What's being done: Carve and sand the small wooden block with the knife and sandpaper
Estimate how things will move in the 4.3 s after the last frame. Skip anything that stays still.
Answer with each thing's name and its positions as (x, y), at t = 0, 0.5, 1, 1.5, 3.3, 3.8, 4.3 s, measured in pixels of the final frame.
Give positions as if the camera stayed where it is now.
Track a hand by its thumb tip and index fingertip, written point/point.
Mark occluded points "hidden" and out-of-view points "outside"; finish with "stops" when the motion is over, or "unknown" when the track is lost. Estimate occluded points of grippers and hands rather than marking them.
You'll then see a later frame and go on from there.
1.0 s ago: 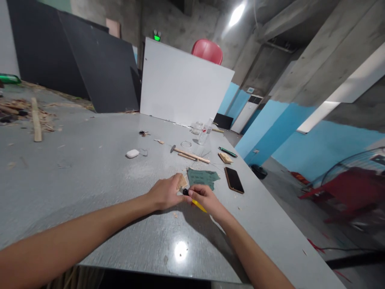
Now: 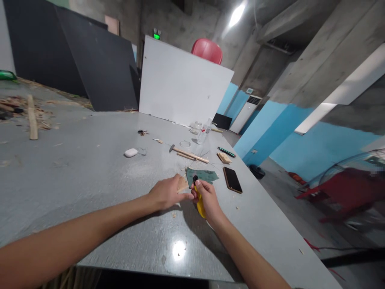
yellow utility knife: (199, 198) (195, 207) (196, 207) (192, 201) (193, 207) (193, 206) (192, 202)
left hand: (191, 197)/(181, 186) (188, 202)/(180, 186) (189, 203)/(179, 190) (188, 195)/(179, 187) (185, 207)/(182, 187) (189, 201)/(180, 189) (191, 191)/(178, 182)
right hand: (194, 179)/(191, 189) (185, 193)/(188, 204) (184, 196)/(189, 205) (185, 188)/(188, 202) (183, 192)/(186, 205) (183, 192)/(188, 204) (186, 184)/(188, 198)

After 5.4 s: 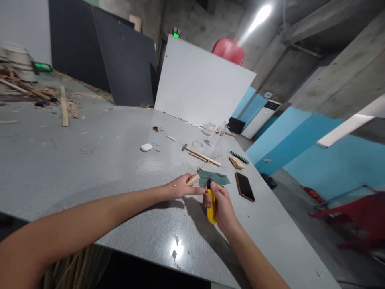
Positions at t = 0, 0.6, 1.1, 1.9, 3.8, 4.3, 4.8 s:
yellow utility knife: (211, 202) (209, 210) (207, 205) (209, 201) (219, 193) (211, 191) (208, 194)
left hand: (205, 191)/(198, 185) (208, 201)/(202, 190) (206, 192)/(196, 181) (203, 184)/(196, 180) unknown
right hand: (210, 181)/(206, 190) (198, 191)/(201, 202) (202, 186)/(202, 199) (209, 180)/(205, 190) (221, 180)/(213, 189) (212, 184)/(206, 195) (207, 186)/(206, 199)

